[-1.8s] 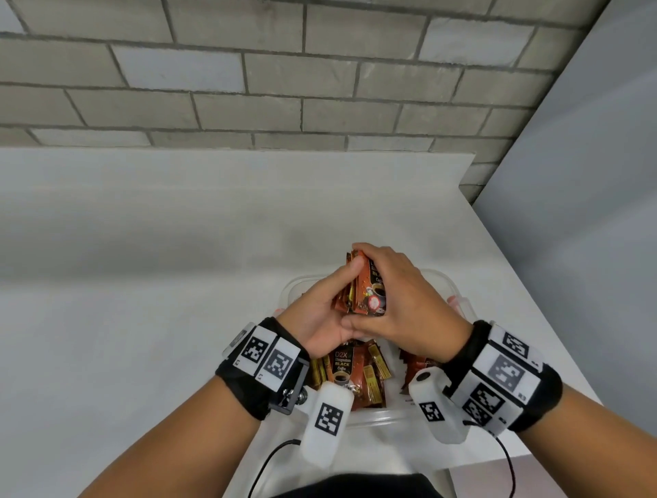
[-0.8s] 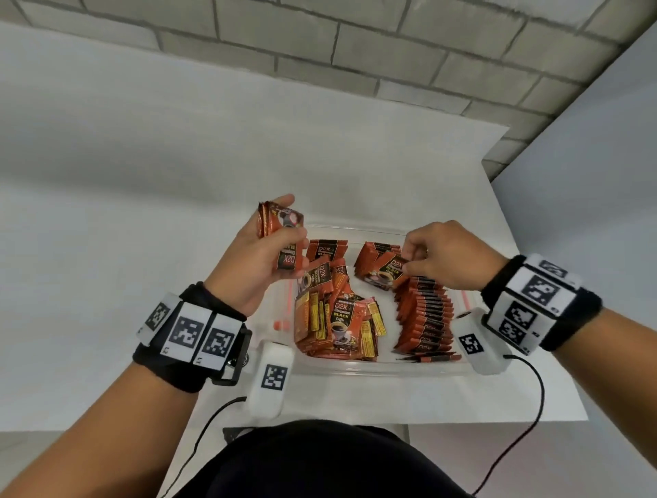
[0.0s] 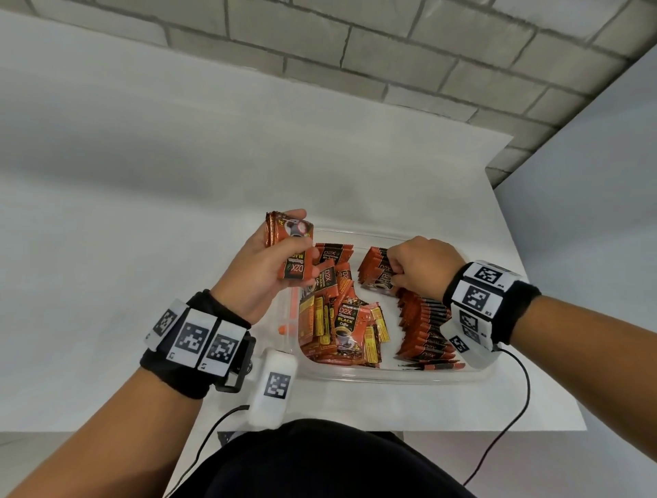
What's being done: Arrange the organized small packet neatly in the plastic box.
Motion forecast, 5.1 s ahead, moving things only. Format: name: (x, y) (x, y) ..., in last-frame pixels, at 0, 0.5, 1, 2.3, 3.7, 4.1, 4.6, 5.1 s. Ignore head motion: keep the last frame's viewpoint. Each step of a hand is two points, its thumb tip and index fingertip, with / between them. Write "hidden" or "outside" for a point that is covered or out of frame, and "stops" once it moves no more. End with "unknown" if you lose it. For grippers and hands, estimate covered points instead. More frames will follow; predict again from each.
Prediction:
stack of orange coffee packets: (291, 244) (313, 253) (344, 247) (304, 240) (334, 244) (337, 234) (331, 229) (296, 229)
orange coffee packet: hidden hidden (381, 258) (388, 279) hidden hidden hidden hidden
orange coffee packet: hidden hidden hidden hidden (366, 258) (369, 247) (382, 252) (383, 282)
left hand: (309, 238)/(311, 213) (320, 239)/(331, 223) (389, 243)/(376, 232) (323, 231)/(325, 217) (365, 243)/(368, 220) (361, 247)/(371, 211) (355, 231)/(356, 207) (312, 222)/(316, 207)
right hand: (394, 273)/(399, 269) (394, 254)/(407, 246) (391, 242)/(391, 230) (397, 281)/(398, 274) (377, 245)/(381, 229) (374, 285)/(375, 265) (394, 252)/(393, 235) (394, 289)/(393, 281)

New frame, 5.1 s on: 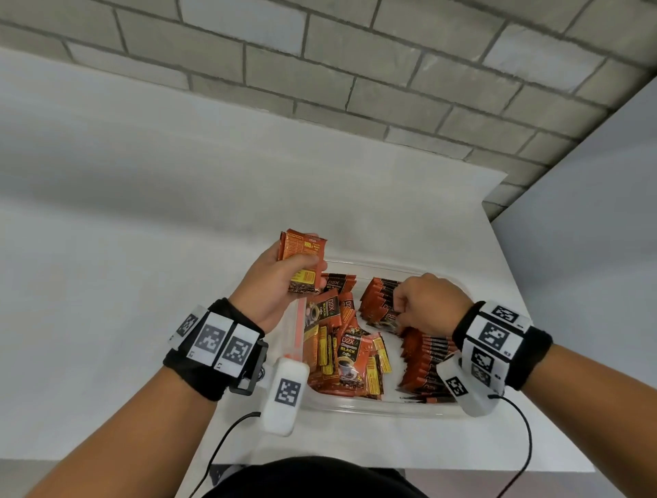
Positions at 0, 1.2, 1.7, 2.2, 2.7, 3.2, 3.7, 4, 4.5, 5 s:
stack of orange coffee packets: (303, 261) (325, 272) (340, 278) (343, 272) (332, 274) (305, 271) (304, 272) (304, 273) (330, 279) (333, 277)
orange coffee packet: (385, 312) (387, 313) (397, 321) (397, 321) (397, 321) hidden hidden hidden hidden hidden
orange coffee packet: hidden hidden (385, 263) (369, 270) (388, 281) (385, 313) (380, 311) (381, 315) (392, 320) (392, 320)
orange coffee packet: hidden hidden hidden hidden hidden hidden hidden hidden (339, 281) (374, 276)
left hand: (318, 254)/(322, 240) (333, 263)/(343, 253) (366, 245)/(368, 255) (367, 284)/(368, 243) (364, 282)/(360, 246) (320, 259)/(330, 246) (318, 258)/(327, 246) (317, 257)/(327, 246) (342, 283)/(350, 264) (362, 303)/(365, 271)
right hand: (395, 319)/(395, 311) (386, 296)/(396, 286) (388, 273)/(399, 269) (380, 289)/(388, 268) (395, 278)/(393, 267) (393, 319)/(393, 312) (402, 307)/(401, 310) (395, 315)/(397, 305) (368, 266)/(366, 248) (383, 269)/(380, 257)

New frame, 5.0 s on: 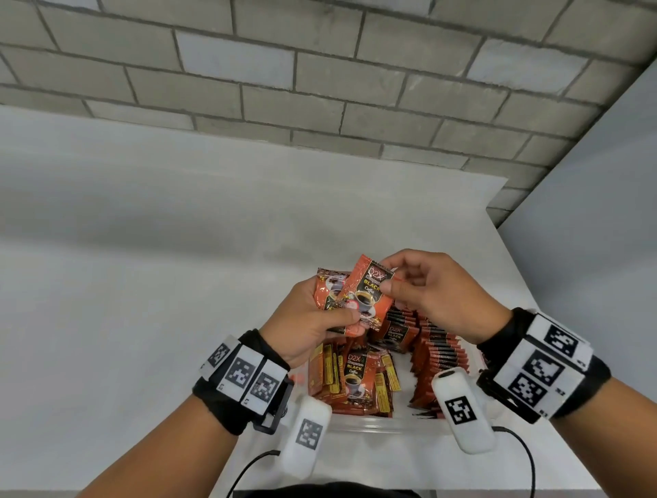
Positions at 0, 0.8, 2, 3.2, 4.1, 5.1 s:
stack of orange coffee packets: (331, 295) (306, 293) (355, 281) (390, 338) stops
orange coffee packet: (368, 292) (390, 330) (397, 338) hidden hidden hidden
left hand: (360, 318)/(362, 287) (323, 281)/(326, 279) (365, 286)/(366, 264) (304, 314)/(306, 291) stops
right hand: (378, 284)/(374, 272) (400, 329)/(405, 329) (363, 295)/(374, 284) (403, 342)/(408, 335) (408, 329)/(408, 328) (398, 335)/(401, 317)

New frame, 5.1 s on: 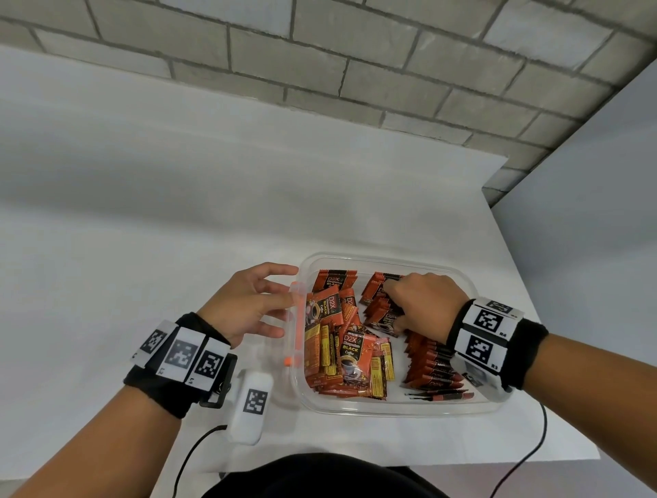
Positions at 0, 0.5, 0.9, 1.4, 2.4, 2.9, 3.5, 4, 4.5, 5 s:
bunch of orange and yellow coffee packets: (357, 359) (357, 359) (357, 359) (354, 358) (356, 359) (356, 362) (375, 361) (396, 360) (417, 281) (420, 254)
left hand: (302, 295)/(302, 270) (302, 295)/(302, 271) (302, 294)/(302, 271) (301, 293)/(302, 270) (302, 292)/(303, 270) (303, 292)/(304, 270) (303, 293)/(304, 270) (302, 293)/(303, 271) (364, 237)/(359, 222) (423, 271)/(459, 266)
right hand: (396, 317)/(400, 299) (384, 337)/(393, 341) (371, 347)/(384, 350) (365, 379)/(358, 354) (361, 342)/(357, 335) (340, 364)/(351, 340) (359, 370)/(372, 361) (390, 363)/(387, 355) (419, 288)/(399, 273) (413, 254)/(381, 213)

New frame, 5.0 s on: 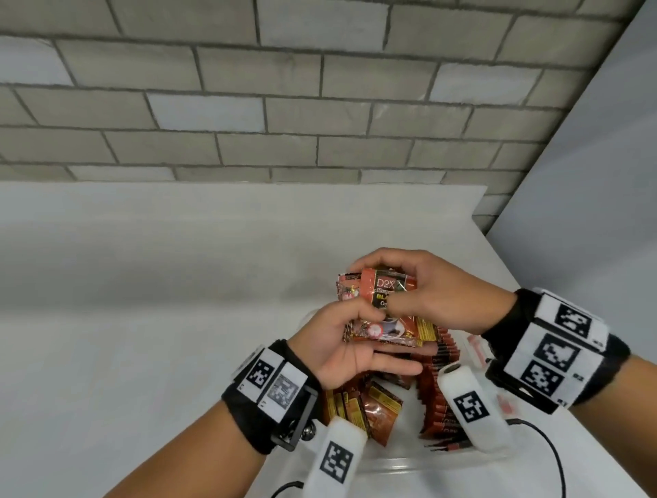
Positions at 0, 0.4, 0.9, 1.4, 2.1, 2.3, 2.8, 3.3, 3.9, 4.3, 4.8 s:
bunch of orange and yellow coffee packets: (384, 306) (372, 291) (383, 306) (385, 316) (396, 304) (394, 306) (399, 304) (397, 304) (404, 297) (400, 304) (378, 305)
left hand: (392, 320)/(428, 310) (376, 300)/(406, 299) (374, 313)/(382, 292) (393, 328)/(389, 291) (369, 308)/(371, 282) (386, 320)/(380, 284) (374, 306)/(376, 289) (363, 295)/(376, 287) (374, 289)/(391, 280) (408, 305)/(401, 285) (393, 302)/(406, 283)
right hand: (378, 307)/(346, 273) (375, 306)/(380, 246) (422, 303)/(409, 279) (404, 316)/(398, 301) (429, 308)/(423, 295) (422, 312)/(423, 303) (427, 302)/(425, 293) (422, 306)/(412, 289) (418, 296)/(411, 282) (401, 305)/(394, 283) (374, 314)/(391, 256)

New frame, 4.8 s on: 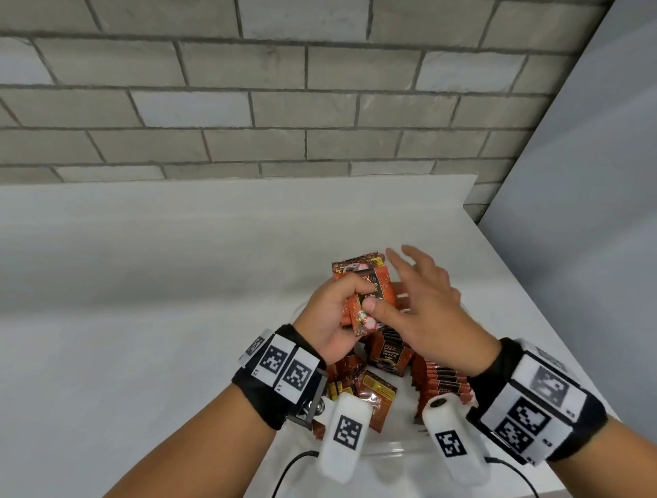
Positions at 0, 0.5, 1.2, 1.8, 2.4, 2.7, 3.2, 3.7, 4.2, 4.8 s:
bunch of orange and yellow coffee packets: (366, 293) (377, 302) (362, 305) (354, 307) (263, 312) (257, 323) (257, 324) (258, 321) (273, 322) (311, 323)
orange coffee packet: hidden hidden hidden (375, 305) (391, 356) (390, 359) (383, 354) (383, 357) (383, 357) (378, 362)
orange coffee packet: hidden hidden hidden hidden hidden hidden hidden hidden (276, 327) (350, 311)
left hand: (381, 289)/(394, 271) (396, 294)/(402, 291) (373, 292)/(380, 283) (372, 317)/(376, 279) (280, 299)/(283, 278) (267, 304)/(274, 289) (267, 303)/(274, 291) (268, 301)/(276, 291) (278, 301)/(287, 292) (337, 310)/(344, 294)
right hand: (361, 301)/(378, 245) (362, 337)/(353, 250) (346, 341)/(342, 255) (374, 297)/(366, 276) (399, 356)/(402, 356) (401, 343)/(405, 348) (400, 349)/(402, 351) (395, 347)/(394, 343) (371, 338)/(385, 327) (360, 308)/(348, 295)

